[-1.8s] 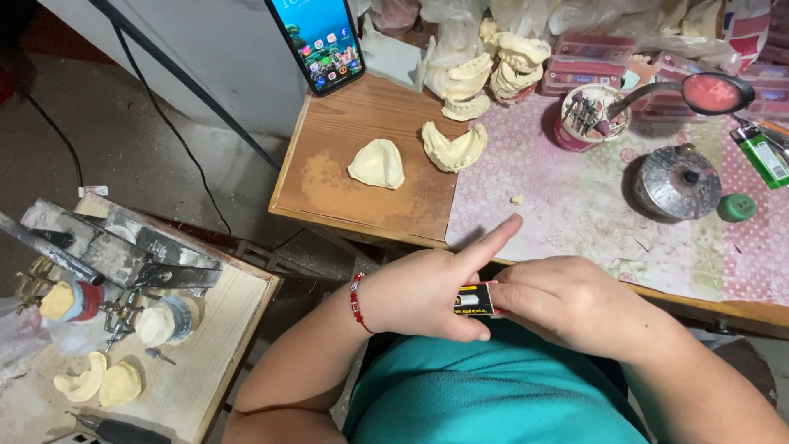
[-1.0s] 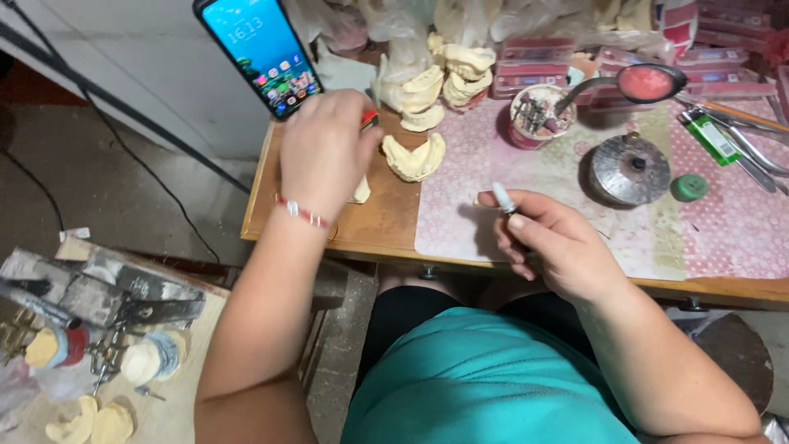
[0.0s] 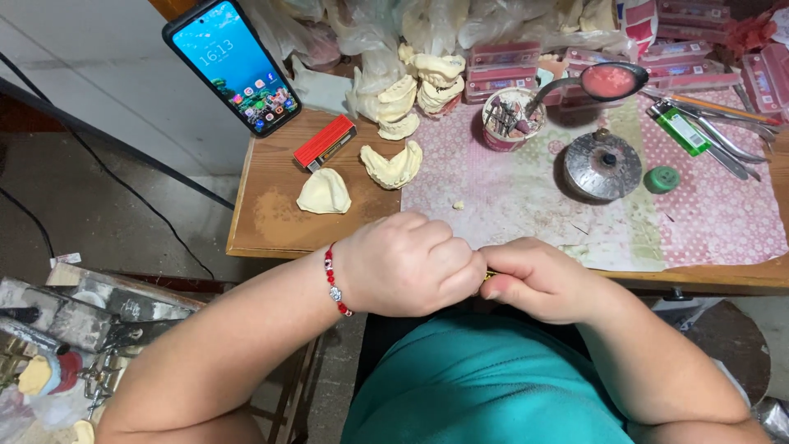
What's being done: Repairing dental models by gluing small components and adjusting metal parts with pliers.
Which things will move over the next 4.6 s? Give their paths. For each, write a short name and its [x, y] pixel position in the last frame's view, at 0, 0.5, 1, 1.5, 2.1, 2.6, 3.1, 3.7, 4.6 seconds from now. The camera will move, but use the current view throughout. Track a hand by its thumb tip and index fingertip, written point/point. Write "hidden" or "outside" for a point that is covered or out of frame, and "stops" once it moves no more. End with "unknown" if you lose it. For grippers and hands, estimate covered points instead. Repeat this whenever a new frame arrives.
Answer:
black and yellow glue tube: [488, 275] [491, 281] [497, 232] [548, 248] [484, 255] [491, 276] [504, 322] [508, 325] [571, 297]
translucent glue nozzle: hidden hidden [485, 227] [533, 242] [458, 232] [485, 256] [506, 312] [510, 318] [593, 287]
wooden tool drawer: [681, 287] [681, 287] [681, 287] [681, 287] [714, 293] [713, 332] [725, 362] stops
steel pliers: hidden hidden hidden hidden hidden [733, 317] [733, 317] [730, 329] outside
left hand: [477, 274]/[451, 270] [484, 281]/[461, 268] [480, 214]/[452, 213] [458, 156]/[443, 141] [481, 247]/[480, 242] [500, 281]/[502, 257] [516, 332]/[524, 311] [521, 340]/[527, 314] [589, 311]/[590, 305]
right hand: [482, 286]/[491, 298] [488, 290]/[482, 313] [492, 245]/[492, 228] [534, 255]/[524, 239] [664, 301]/[664, 295] [685, 402]/[675, 379] [667, 331]/[678, 346] [705, 343]/[726, 352] outside

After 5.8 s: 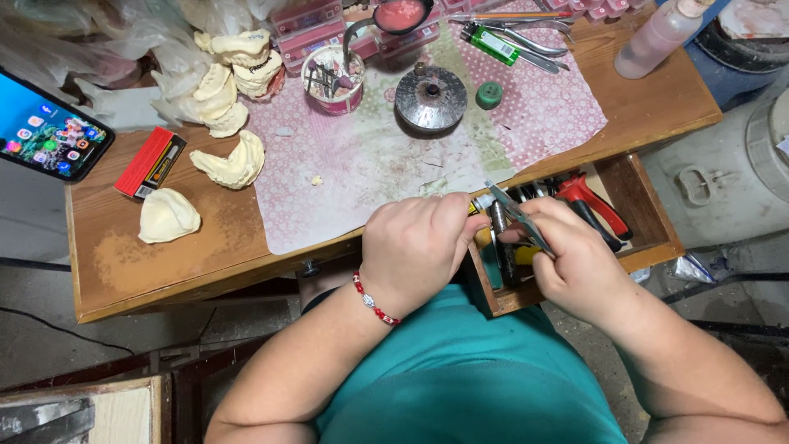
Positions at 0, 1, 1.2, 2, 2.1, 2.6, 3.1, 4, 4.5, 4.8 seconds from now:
black and yellow glue tube: [473, 207] [462, 207] [454, 212] [453, 207] [453, 204] [459, 205] [454, 202] [450, 211] [430, 185] [426, 186]
translucent glue nozzle: [486, 200] [474, 202] [466, 206] [465, 201] [464, 197] [466, 197] [463, 194] [461, 202] [438, 177] [432, 177]
steel pliers: [518, 217] [506, 219] [498, 221] [502, 215] [501, 214] [498, 217] [495, 216] [495, 209] [473, 197] [469, 197]
left hand: [482, 219]/[461, 204] [467, 213]/[446, 212] [470, 213]/[438, 221] [469, 221]/[457, 208] [462, 216]/[453, 199] [463, 207]/[445, 211] [458, 208]/[436, 216] [489, 223]/[457, 225] [440, 195]/[422, 192] [435, 192]/[417, 196]
right hand: [544, 246]/[505, 236] [532, 233]/[517, 235] [529, 233]/[513, 234] [529, 226]/[510, 211] [527, 237]/[506, 211] [528, 253]/[504, 228] [521, 227]/[508, 236] [523, 207]/[522, 205] [498, 225]/[484, 220] [498, 225]/[485, 223]

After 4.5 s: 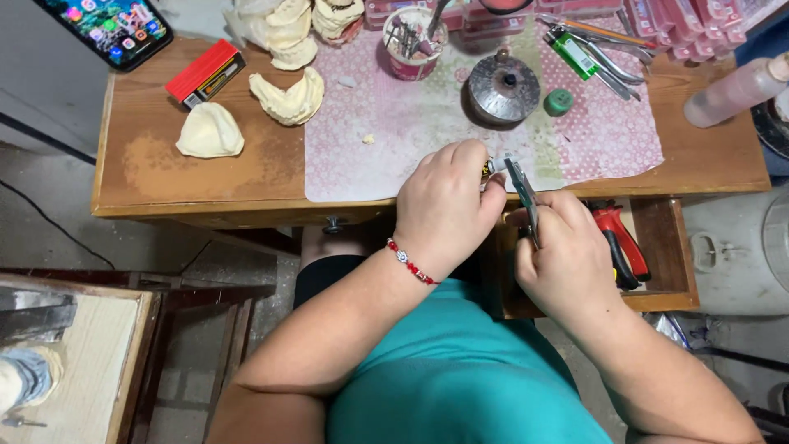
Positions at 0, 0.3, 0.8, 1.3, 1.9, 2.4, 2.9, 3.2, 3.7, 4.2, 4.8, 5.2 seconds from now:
black and yellow glue tube: [486, 170] [479, 171] [474, 171] [489, 282] [466, 213] [455, 200] [419, 224] [382, 209] [369, 154] [389, 165] [378, 185] [367, 188]
translucent glue nozzle: [497, 164] [488, 164] [485, 164] [504, 284] [482, 204] [463, 183] [420, 216] [360, 199] hidden hidden hidden hidden
wooden tool drawer: [598, 257] [598, 257] [598, 257] [598, 257] [598, 257] [588, 258] [573, 208] stops
steel pliers: [524, 194] [518, 193] [519, 185] [546, 257] [606, 229] [603, 225] hidden hidden hidden hidden hidden hidden
left hand: [492, 183]/[476, 175] [487, 180]/[466, 179] [488, 181]/[472, 190] [509, 332]/[473, 306] [477, 223]/[490, 215] [465, 218]/[457, 188] [433, 238]/[431, 211] [387, 215]/[376, 183] [353, 135]/[345, 124] [370, 147]/[361, 139] [351, 184]/[332, 175] [318, 186]/[318, 173]
right hand: [535, 230]/[523, 221] [533, 230]/[521, 225] [551, 217]/[547, 207] [557, 221]/[577, 217] [596, 257]/[612, 260] [592, 323]/[613, 253] [481, 254]/[486, 211] [400, 215]/[384, 234] [384, 157]/[368, 188] [395, 177]/[385, 193] [380, 208]/[371, 197] [362, 195]/[362, 216]

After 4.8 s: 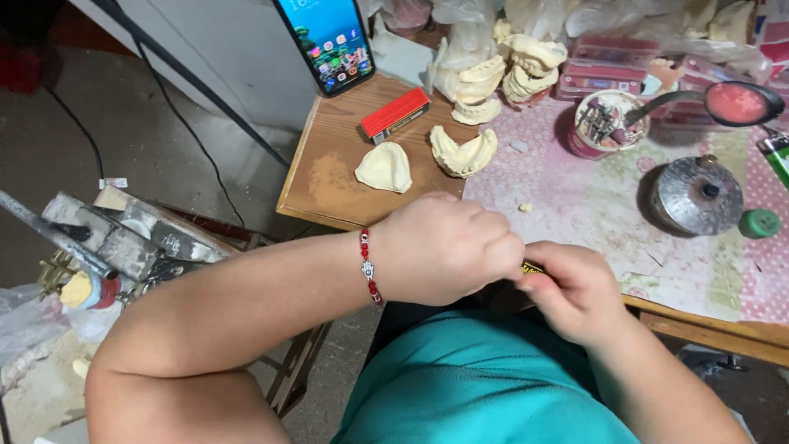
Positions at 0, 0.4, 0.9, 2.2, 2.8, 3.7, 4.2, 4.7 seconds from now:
black and yellow glue tube: [531, 268] [518, 266] [502, 264] [509, 258] [533, 233] [587, 245] [598, 247] [651, 273]
horseshoe-shaped plaster dental model: [464, 154] [464, 154] [464, 154] [464, 154] [464, 154] [467, 151] [511, 185] [548, 204]
left hand: [515, 270]/[497, 254] [489, 268]/[487, 250] [493, 250]/[466, 248] [504, 243]/[478, 237] [469, 189]/[471, 184] [471, 184]/[429, 129] [490, 211]/[490, 129] [519, 222]/[528, 202]
right hand: [519, 283]/[509, 265] [509, 268]/[501, 287] [488, 268]/[490, 248] [493, 263]/[491, 245] [516, 238]/[521, 218] [570, 249]/[570, 225] [587, 257]/[608, 239] [628, 283]/[647, 263]

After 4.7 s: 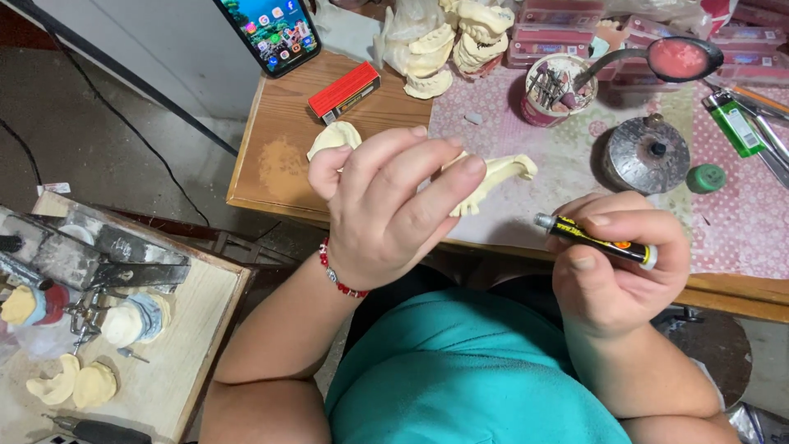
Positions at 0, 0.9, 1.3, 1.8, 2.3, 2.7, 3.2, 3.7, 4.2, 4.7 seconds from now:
black and yellow glue tube: [599, 239] [557, 255] [593, 256] [586, 254] [623, 238] [608, 235] [562, 224] [513, 232] [485, 238] [488, 234]
translucent glue nozzle: hidden hidden hidden hidden hidden hidden [379, 178] [417, 202] [466, 233] [473, 232]
horseshoe-shaped plaster dental model: [489, 176] [478, 199] [477, 197] [478, 197] [468, 177] [444, 164] stops
left hand: [467, 198]/[472, 176] [483, 243]/[455, 133] [482, 242]/[455, 134] [477, 241]/[457, 134] [464, 222]/[442, 122] [438, 196]/[425, 118] [374, 164]/[369, 165] [442, 201]/[443, 200] [468, 212]/[454, 241] [475, 226]/[458, 222]
right hand: [578, 251]/[596, 230] [549, 270]/[554, 238] [585, 266]/[595, 240] [574, 263]/[584, 233] [611, 252]/[653, 237] [592, 252]/[637, 202] [562, 243]/[572, 188] [508, 241]/[508, 217] [492, 234]/[489, 245] [484, 242]/[492, 227]

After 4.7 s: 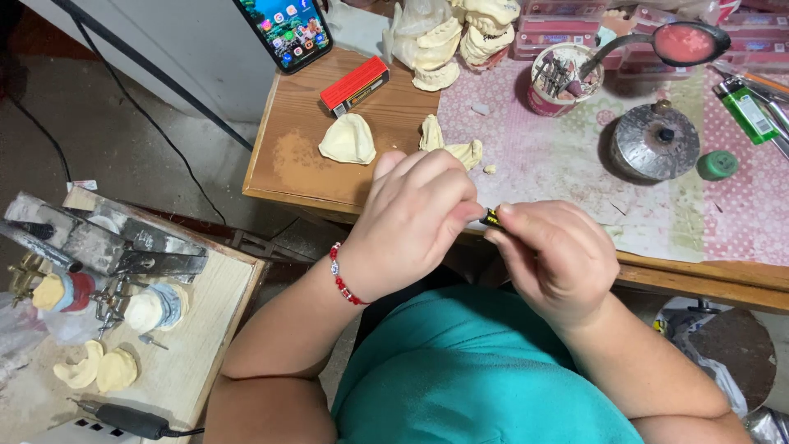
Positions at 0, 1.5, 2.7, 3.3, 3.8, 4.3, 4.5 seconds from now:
black and yellow glue tube: [494, 218] [488, 253] [483, 259] [488, 253] [585, 208] [592, 205] [575, 211]
translucent glue nozzle: [480, 215] [477, 249] [475, 259] [482, 249] [573, 190] [566, 186] [543, 191]
small translucent glue cap: [480, 109] [480, 109] [480, 109] [480, 109] [492, 116] [507, 125] [522, 170]
left hand: [481, 208]/[465, 207] [484, 268]/[458, 237] [483, 279]/[458, 243] [491, 266]/[462, 234] [474, 116]/[472, 117] [518, 138]/[522, 118] [527, 185]/[535, 159]
right hand: [491, 226]/[498, 211] [496, 258]/[491, 243] [500, 258]/[484, 258] [492, 263]/[483, 247] [588, 216]/[582, 193] [578, 207]/[588, 185] [555, 212]/[571, 189]

